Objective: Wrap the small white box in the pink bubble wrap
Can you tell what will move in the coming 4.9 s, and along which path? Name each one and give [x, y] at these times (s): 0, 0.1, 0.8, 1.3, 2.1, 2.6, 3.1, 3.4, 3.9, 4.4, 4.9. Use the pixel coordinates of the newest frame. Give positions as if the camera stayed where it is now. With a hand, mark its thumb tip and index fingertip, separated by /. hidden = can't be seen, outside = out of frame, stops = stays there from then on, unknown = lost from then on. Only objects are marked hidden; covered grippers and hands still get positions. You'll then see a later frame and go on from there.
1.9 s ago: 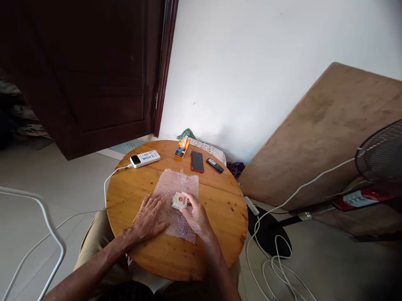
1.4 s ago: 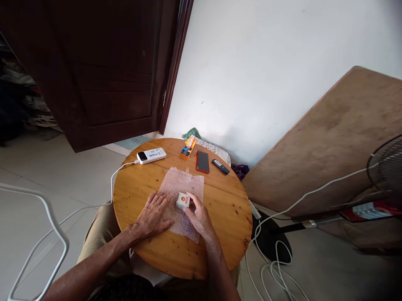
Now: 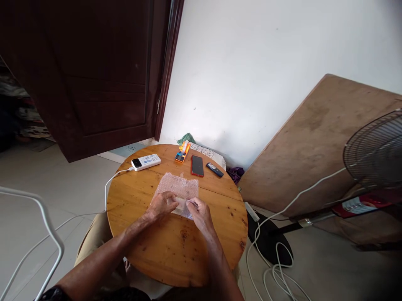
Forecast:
left hand: [176, 203]/[175, 204] [176, 202]/[175, 203] [177, 201]/[175, 201] [158, 199]/[156, 197] [160, 199]/[151, 203] [169, 198]/[164, 200] [167, 199]/[165, 201] [172, 200]/[171, 201] [173, 207]/[179, 206] stops
right hand: [188, 202]/[186, 206] [188, 201]/[188, 207] [183, 208]/[179, 203] [179, 207]/[176, 200] [177, 208]/[174, 200] [177, 207]/[174, 200] [181, 210]/[172, 200] [180, 210]/[174, 200] [182, 212]/[179, 199] [192, 206]/[197, 197] [189, 202]/[190, 197]

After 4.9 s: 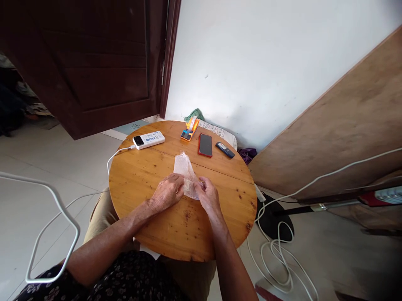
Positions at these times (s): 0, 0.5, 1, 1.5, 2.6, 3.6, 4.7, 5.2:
left hand: [177, 187]/[182, 188] [180, 186]/[183, 188] [180, 186]/[184, 188] [179, 186]/[184, 187] [180, 187]/[180, 188] [180, 186]/[181, 189] [182, 186]/[185, 181] [182, 187]/[191, 179]
right hand: [195, 183]/[197, 178] [193, 178]/[193, 178] [189, 176]/[189, 173] [188, 195]/[196, 182] [189, 190]/[184, 179] [194, 184]/[191, 181] [190, 178]/[186, 181] [189, 182]/[184, 181]

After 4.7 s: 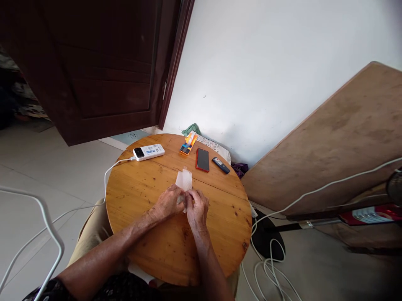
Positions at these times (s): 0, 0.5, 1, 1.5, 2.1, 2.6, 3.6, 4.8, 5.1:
pink bubble wrap sheet: [184, 186] [184, 183] [183, 186] [183, 186] [185, 193] [180, 206] [183, 202] stops
left hand: [180, 201]/[183, 196] [180, 202]/[189, 193] [179, 202]/[187, 198] [178, 202]/[188, 198] [177, 201]/[181, 196] [173, 201]/[179, 196] [182, 196]/[182, 198] [185, 204]/[181, 182] [186, 203]/[182, 182]

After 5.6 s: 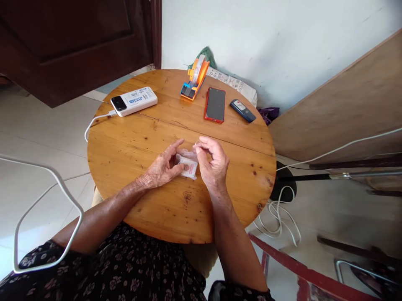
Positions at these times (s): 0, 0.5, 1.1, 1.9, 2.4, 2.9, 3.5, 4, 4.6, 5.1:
small white box with red logo: [187, 167] [186, 166] [184, 161] [186, 159] [187, 158] [187, 157] [187, 156] [190, 153] stops
pink bubble wrap sheet: [187, 165] [186, 164] [184, 161] [183, 158] [186, 158] [184, 159] [186, 157] [189, 153] stops
left hand: [187, 166]/[184, 139] [185, 164]/[184, 138] [185, 157]/[183, 136] [186, 152]/[186, 134] [186, 152]/[187, 134] [186, 151]/[187, 137] [181, 152]/[183, 136] [179, 151]/[183, 138] [183, 154]/[188, 142] [176, 146]/[178, 137]
right hand: [199, 147]/[200, 139] [196, 150]/[198, 139] [194, 154]/[190, 145] [191, 156]/[183, 153] [202, 155]/[194, 151] [194, 158]/[184, 154] [190, 168]/[196, 139] [192, 163]/[197, 138] [196, 161]/[200, 136] [200, 159]/[205, 138]

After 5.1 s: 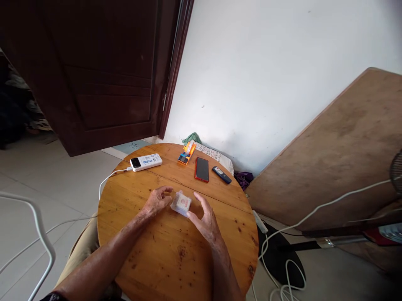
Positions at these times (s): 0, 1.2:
left hand: [171, 198]/[173, 191] [172, 192]/[171, 181]

